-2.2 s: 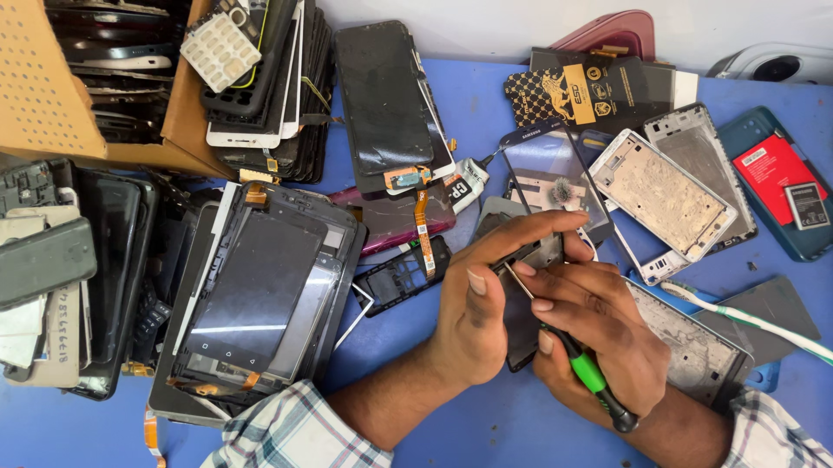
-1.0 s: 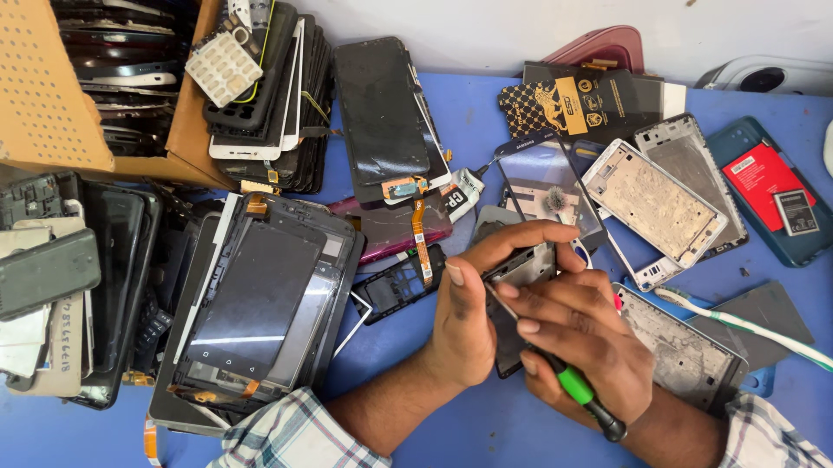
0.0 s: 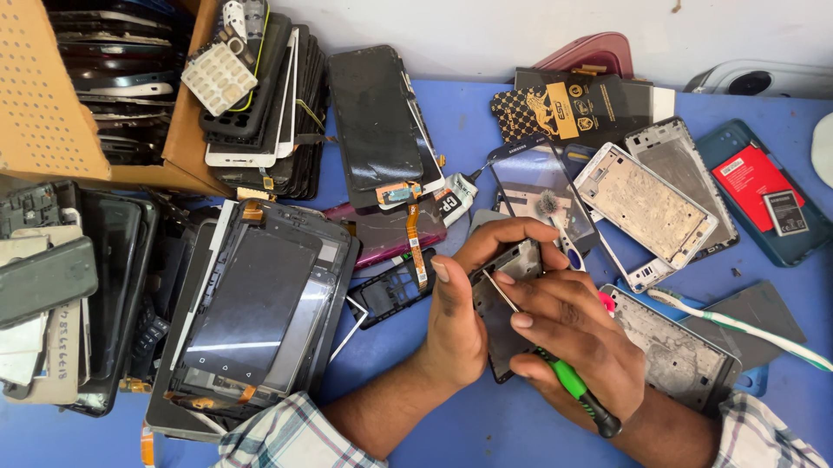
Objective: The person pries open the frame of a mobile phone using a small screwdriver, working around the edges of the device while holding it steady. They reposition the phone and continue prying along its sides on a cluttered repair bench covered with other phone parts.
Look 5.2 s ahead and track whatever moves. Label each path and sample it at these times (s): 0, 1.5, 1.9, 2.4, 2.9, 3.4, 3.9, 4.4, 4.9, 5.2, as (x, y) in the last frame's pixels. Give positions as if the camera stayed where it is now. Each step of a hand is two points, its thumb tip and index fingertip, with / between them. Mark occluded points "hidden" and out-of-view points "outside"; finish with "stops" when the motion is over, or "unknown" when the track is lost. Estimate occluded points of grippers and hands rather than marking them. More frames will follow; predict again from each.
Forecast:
black-edged phone frame with metal plate: (517, 309) (521, 313) (519, 314) (518, 315) (519, 312) (517, 312) (519, 325) stops
left hand: (427, 264)/(545, 238) (436, 263)/(550, 242) (439, 269)/(551, 244) (434, 263)/(549, 245) (433, 267)/(547, 239) (428, 257)/(544, 239) (442, 296)/(547, 246) (419, 285)/(541, 252) (430, 288)/(545, 256) (429, 288)/(546, 254)
right hand: (506, 364)/(529, 318) (514, 341)/(533, 317) (508, 345)/(528, 318) (505, 355)/(525, 322) (504, 336)/(525, 309) (502, 351)/(523, 314) (505, 334)/(527, 320) (500, 351)/(519, 325) (500, 346)/(522, 320) (506, 356)/(525, 326)

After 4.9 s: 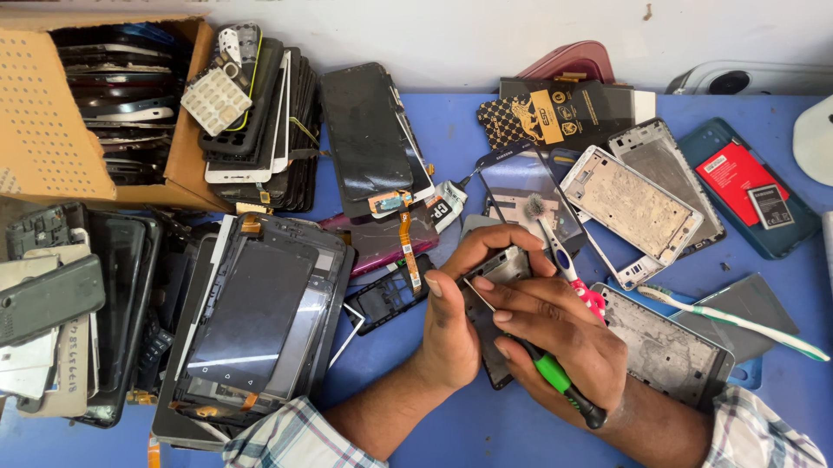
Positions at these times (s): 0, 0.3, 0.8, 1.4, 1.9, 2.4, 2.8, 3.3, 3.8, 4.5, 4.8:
green and black screwdriver: (535, 355) (543, 361) (536, 371) (540, 357) (544, 364) (544, 361) (536, 365) (536, 373) (539, 365) (541, 387) (547, 380)
left hand: (420, 282)/(532, 250) (419, 282)/(533, 249) (422, 285)/(532, 254) (424, 282)/(534, 247) (424, 283)/(535, 250) (421, 281)/(535, 250) (426, 290)/(538, 252) (412, 300)/(542, 261) (417, 299)/(540, 259) (414, 338)/(544, 276) (402, 305)/(538, 266)
right hand: (493, 339)/(512, 312) (499, 348)/(515, 317) (489, 364)/(510, 325) (494, 341)/(511, 315) (492, 350)/(511, 322) (495, 348)/(517, 317) (489, 342)/(510, 319) (495, 349)/(511, 333) (498, 342)/(514, 325) (496, 363)/(508, 346) (502, 363)/(522, 340)

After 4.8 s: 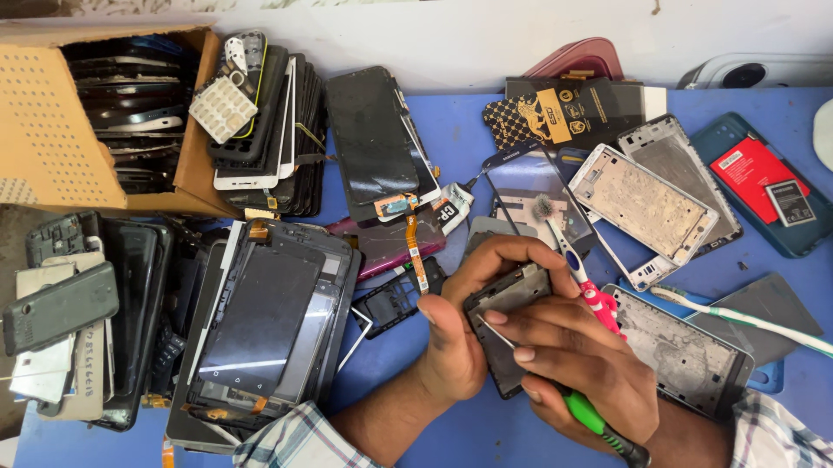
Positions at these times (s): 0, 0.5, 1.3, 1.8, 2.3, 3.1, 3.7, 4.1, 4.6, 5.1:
green and black screwdriver: (564, 391) (589, 378) (643, 349) (636, 345) (669, 344) (575, 364) (582, 370) (582, 368) (586, 364) (589, 362)
left hand: (410, 314)/(552, 271) (410, 273)/(535, 249) (414, 251)/(529, 237) (423, 255)/(546, 247) (425, 259)/(552, 249) (433, 258)/(544, 248) (444, 296)/(553, 274) (454, 306)/(558, 253) (452, 305)/(554, 253) (442, 294)/(555, 259)
right hand: (516, 373)/(536, 349) (553, 348)/(569, 334) (702, 364)/(587, 263) (650, 340)/(588, 259) (721, 344)/(602, 267) (525, 338)/(550, 320) (530, 338)/(564, 324) (530, 332)/(561, 321) (533, 332)/(565, 317) (537, 333)/(570, 315)

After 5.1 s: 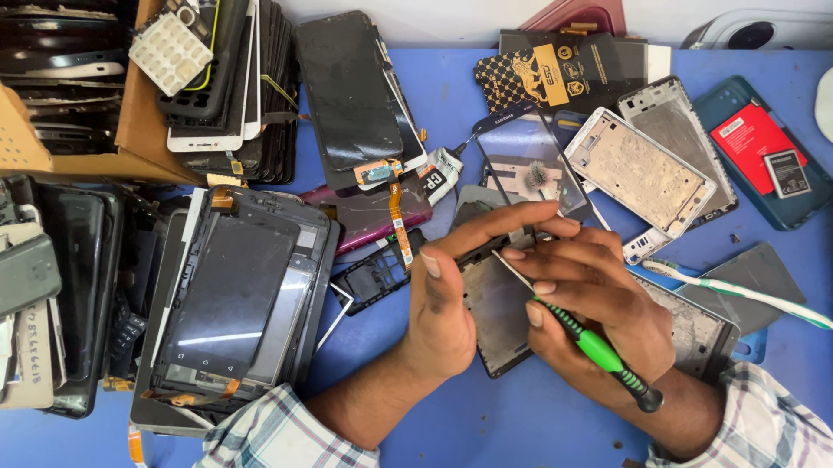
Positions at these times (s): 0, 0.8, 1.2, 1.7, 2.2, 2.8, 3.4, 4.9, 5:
green and black screwdriver: (577, 331) (566, 334) (562, 333) (565, 331) (566, 329) (561, 322) (571, 321) (560, 333) (555, 335)
black-edged phone frame with metal plate: (509, 302) (507, 301) (509, 302) (510, 302) (502, 300) (507, 300) (507, 300) (494, 305) (490, 306)
left hand: (423, 262)/(545, 224) (423, 261)/(543, 227) (427, 255)/(547, 225) (431, 269)/(543, 224) (409, 248)/(538, 225) (424, 240)/(537, 222) (426, 244)/(540, 225) (409, 251)/(527, 231) (406, 254)/(525, 229)
right hand: (523, 302)/(559, 283) (511, 303)/(545, 289) (513, 302)/(546, 290) (515, 296)/(545, 287) (513, 302)/(545, 281) (507, 289)/(533, 276) (520, 286)/(546, 271) (515, 301)/(542, 283) (508, 302)/(538, 287)

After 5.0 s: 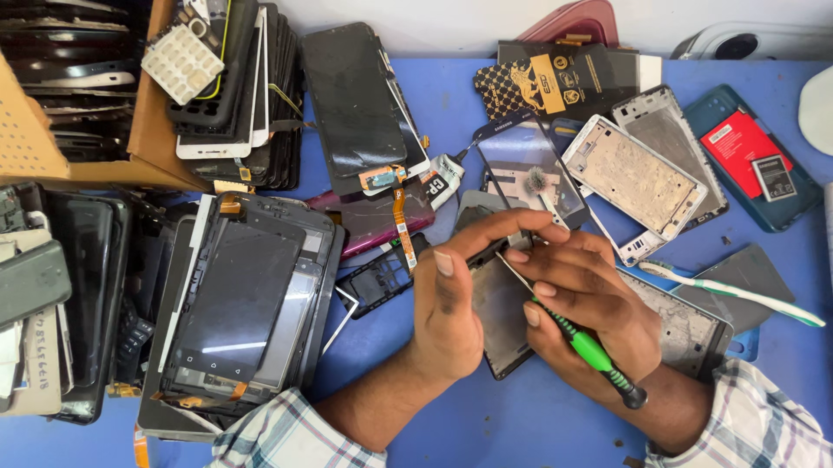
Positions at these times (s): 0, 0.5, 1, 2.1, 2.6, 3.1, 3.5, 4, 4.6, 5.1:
green and black screwdriver: (570, 331) (571, 335) (578, 338) (576, 339) (583, 331) (575, 328) (578, 330) (584, 317) (576, 320) (583, 326)
left hand: (436, 256)/(539, 232) (452, 271)/(542, 237) (455, 283)/(543, 230) (460, 281)/(542, 228) (453, 268)/(541, 227) (458, 266)/(537, 226) (456, 268)/(534, 229) (438, 240)/(534, 225) (449, 249)/(536, 230) (455, 260)/(538, 232)
right hand: (523, 301)/(554, 286) (524, 297)/(551, 289) (529, 294)/(555, 288) (519, 304)/(554, 292) (528, 299)/(566, 282) (521, 292)/(554, 280) (525, 285)/(555, 281) (532, 287)/(558, 276) (520, 285)/(544, 271) (528, 286)/(554, 276)

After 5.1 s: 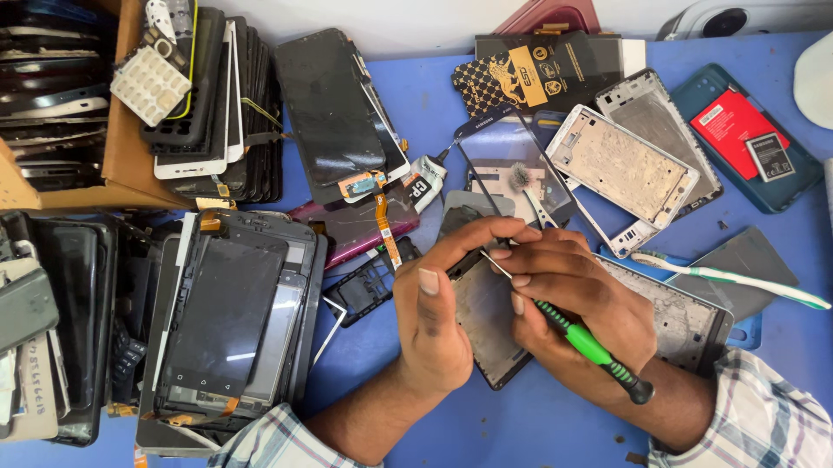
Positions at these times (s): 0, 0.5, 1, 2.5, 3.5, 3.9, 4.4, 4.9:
green and black screwdriver: (566, 326) (557, 327) (567, 329) (576, 322) (578, 316) (579, 310) (577, 315) (583, 317)
right hand: (510, 287)/(533, 276) (503, 292)/(522, 277) (513, 281)/(534, 274) (517, 286)/(535, 275) (524, 291)/(541, 279) (523, 282)/(533, 271) (518, 289)/(526, 277) (525, 295)/(521, 284)

